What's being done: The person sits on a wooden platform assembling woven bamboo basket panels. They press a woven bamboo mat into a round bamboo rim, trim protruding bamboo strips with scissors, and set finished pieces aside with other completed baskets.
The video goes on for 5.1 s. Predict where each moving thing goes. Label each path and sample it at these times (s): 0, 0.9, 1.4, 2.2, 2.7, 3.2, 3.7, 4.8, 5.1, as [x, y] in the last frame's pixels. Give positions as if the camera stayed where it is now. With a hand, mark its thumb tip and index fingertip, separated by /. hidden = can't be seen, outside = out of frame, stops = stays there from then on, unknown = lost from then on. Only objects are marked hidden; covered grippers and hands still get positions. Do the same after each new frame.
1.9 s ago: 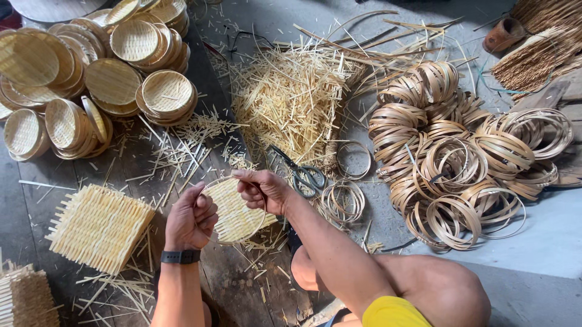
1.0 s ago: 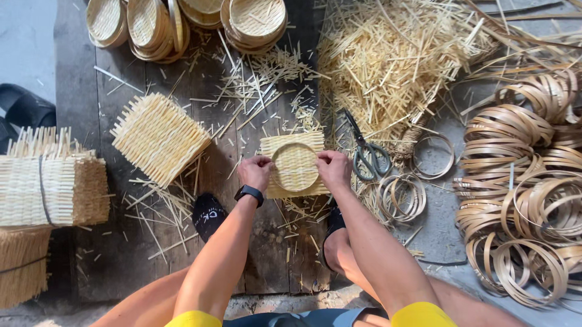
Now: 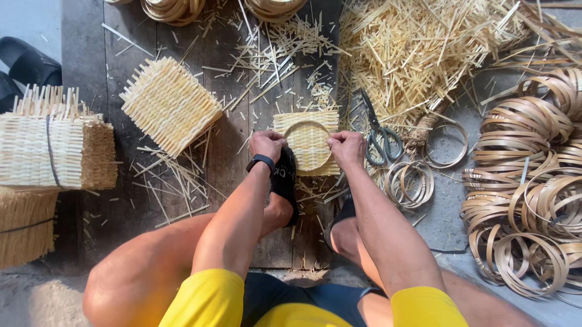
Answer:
bamboo rim ring: [307, 146] [309, 146] [311, 147] [310, 146] [309, 148] [306, 138] [312, 141] [317, 143] [318, 141]
woven bamboo mat: [307, 144] [307, 140] [314, 141] [310, 141] [313, 144] [314, 128] [317, 130] stops
large metal scissors: [376, 131] [376, 131] [376, 131] [376, 131] [376, 131] [373, 137] [351, 154] [357, 145] [368, 144]
left hand: [284, 139]/[281, 134] [288, 142]/[283, 134] [310, 121]/[311, 120] [310, 118]/[310, 116] [300, 169]/[306, 164] [307, 151]/[313, 125] [330, 154]/[311, 131] [331, 151]/[302, 131] [330, 148]/[299, 127]
right hand: [329, 140]/[332, 136] [305, 163]/[303, 174] [303, 165]/[300, 173] [328, 123]/[334, 132] [392, 150]/[396, 147] [372, 161]/[371, 157] [353, 163]/[371, 157] [374, 150]/[378, 148] [370, 154]/[387, 143]

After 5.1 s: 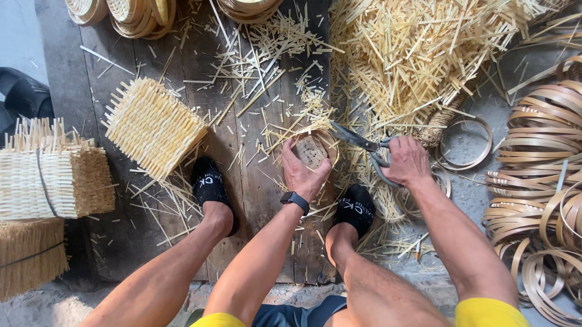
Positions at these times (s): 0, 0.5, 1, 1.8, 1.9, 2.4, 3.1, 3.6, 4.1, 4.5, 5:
bamboo rim ring: [312, 153] [313, 153] [313, 156] [308, 153] [307, 152] [307, 153] [310, 157] [309, 157] [316, 177] [318, 167] [313, 167]
round wooden mold with handle: [312, 152] [313, 152] [314, 155] [310, 154] [309, 153] [308, 153] [312, 160] [310, 159] [317, 183] [319, 167] [313, 167]
large metal scissors: [371, 148] [357, 145] [348, 147] [348, 144] [347, 144] [355, 146] [348, 146] [387, 130] [377, 129] stops
left hand: [324, 160]/[290, 139] [320, 164]/[299, 140] [312, 170]/[310, 144] [318, 168]/[297, 136] [315, 169]/[299, 136] [313, 170]/[297, 134] [308, 174]/[320, 150] [301, 137]/[290, 121] [316, 158]/[316, 151] [303, 145]/[301, 141] [294, 169]/[299, 169]
right hand: [374, 159]/[392, 146] [365, 158]/[383, 145] [367, 157]/[377, 148] [356, 157]/[376, 146] [367, 149]/[374, 147] [369, 152]/[377, 147] [360, 161]/[375, 145] [386, 152]/[408, 138] [326, 164]/[328, 158] [333, 157]/[333, 158] [331, 159]/[331, 163]

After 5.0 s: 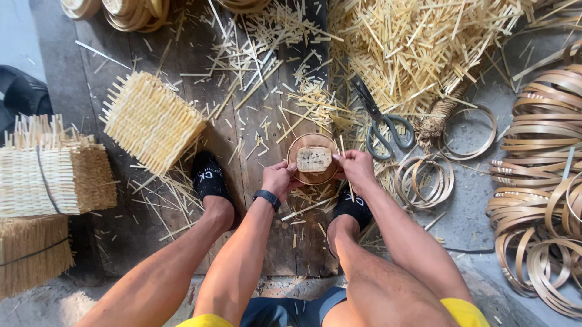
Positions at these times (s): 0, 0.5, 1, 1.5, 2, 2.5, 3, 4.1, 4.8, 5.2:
bamboo rim ring: [314, 159] [312, 160] [319, 159] [295, 164] hidden hidden hidden hidden hidden hidden
woven bamboo mat: hidden hidden [320, 155] [295, 164] hidden hidden hidden hidden hidden hidden
round wooden mold with handle: [314, 159] [312, 162] [322, 167] [330, 165] [338, 156] [310, 147] [305, 146] hidden hidden hidden
woven bamboo mat: hidden hidden hidden hidden hidden hidden [145, 115] [301, 145] stops
woven bamboo mat: hidden hidden hidden hidden hidden hidden hidden [187, 77] [166, 148] [166, 148]
left hand: [294, 162]/[300, 162] [295, 166]/[301, 167] [316, 149]/[312, 137] [286, 134]/[286, 143] [269, 49]/[283, 66] [293, 141]/[292, 135] [184, 148]/[164, 125] [173, 136]/[168, 124] [282, 148]/[276, 146] [275, 152]/[270, 145]
right hand: [331, 150]/[331, 155] [326, 167]/[328, 173] [311, 178]/[325, 165] [344, 177]/[333, 165] [353, 165]/[340, 170] [320, 155]/[320, 153] [321, 155]/[322, 155] [335, 149]/[335, 148] [326, 148]/[328, 145] [327, 145]/[328, 141]

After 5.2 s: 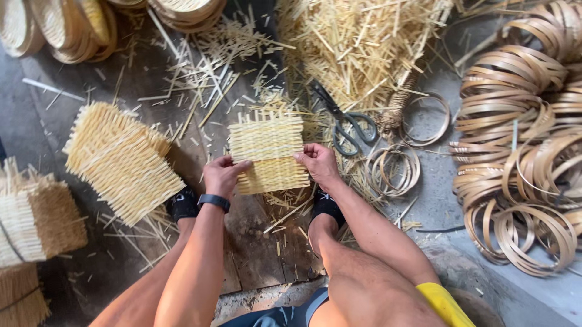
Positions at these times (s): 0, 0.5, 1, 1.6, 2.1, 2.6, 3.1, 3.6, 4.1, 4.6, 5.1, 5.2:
bamboo rim ring: [425, 119] [425, 119] [427, 116] [328, 203] [300, 233] [236, 161] [252, 176] [272, 159] stops
left hand: [247, 163]/[242, 158] [241, 157]/[208, 146] [254, 150]/[236, 133] [305, 155]/[308, 149] [242, 144]/[260, 191] [198, 137]/[216, 144] [237, 139]/[238, 153] [249, 150]/[244, 148] [248, 152]/[240, 145] [248, 156]/[241, 152] stops
right hand: [295, 150]/[297, 146] [396, 132]/[404, 127] [405, 129]/[406, 130] [329, 161]/[330, 151] [275, 190]/[278, 188] [294, 121]/[278, 142] [281, 137]/[288, 158] [299, 143]/[302, 136] [297, 145]/[299, 137] stops

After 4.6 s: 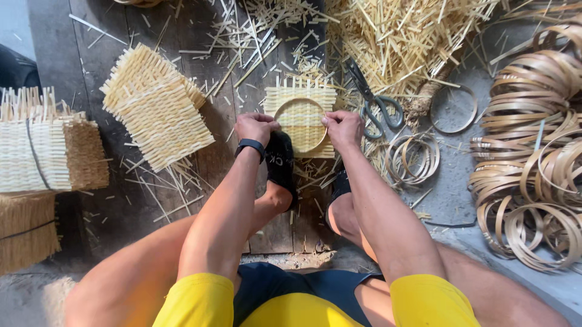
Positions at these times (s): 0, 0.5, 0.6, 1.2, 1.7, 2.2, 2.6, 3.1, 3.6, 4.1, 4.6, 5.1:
round wooden mold with handle: hidden hidden hidden hidden hidden hidden [303, 107] [298, 123] [304, 126] stops
large metal scissors: [371, 99] [371, 99] [371, 99] [371, 99] [371, 99] [371, 99] [371, 99] [371, 103] [369, 128] [357, 133] [353, 127] [354, 117]
left hand: [276, 123]/[270, 118] [277, 120]/[272, 117] [278, 120]/[272, 117] [310, 100]/[311, 95] [308, 96]/[307, 98] [309, 96]/[307, 93] [296, 137]/[302, 131] [315, 131]/[301, 107] [312, 143]/[304, 111] [311, 142]/[302, 114] [313, 143]/[306, 115] [304, 145]/[309, 116]
right hand: [323, 118]/[326, 112] [322, 120]/[325, 113] [322, 120]/[326, 112] [297, 147]/[296, 160] [322, 110]/[325, 116] [333, 98]/[336, 109] [412, 118]/[424, 116] [370, 131]/[380, 114] [349, 147]/[348, 157] [350, 153]/[367, 152] [360, 139]/[371, 132] [361, 128]/[374, 121]

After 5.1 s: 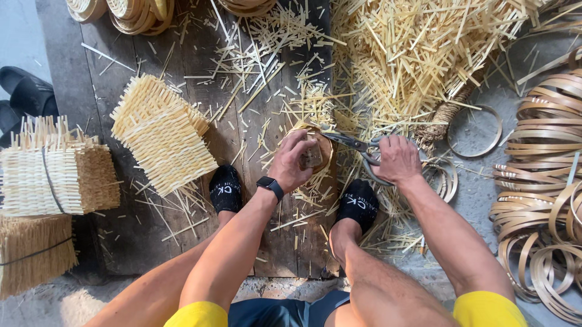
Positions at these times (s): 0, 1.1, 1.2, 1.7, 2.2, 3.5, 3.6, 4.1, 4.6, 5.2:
large metal scissors: [360, 146] [362, 151] [353, 149] [348, 144] [350, 143] [354, 139] [357, 141] [358, 142] [387, 126] [395, 121]
woven bamboo mat: [313, 150] [302, 140] [303, 141] [307, 143] [311, 145] hidden hidden hidden hidden hidden
left hand: [308, 170]/[313, 142] [314, 161]/[303, 135] [314, 162]/[306, 136] [312, 166]/[314, 141] [304, 168]/[316, 146] [307, 160]/[312, 128] [304, 161]/[314, 130] [317, 166]/[324, 142] [311, 168]/[327, 145] [307, 136]/[305, 130]
right hand: [369, 152]/[384, 145] [361, 162]/[387, 151] [354, 164]/[378, 153] [358, 153]/[375, 146] [368, 143]/[376, 142] [370, 146]/[380, 140] [374, 146]/[383, 141] [372, 149]/[384, 140] [384, 138]/[405, 139] [352, 164]/[352, 160]

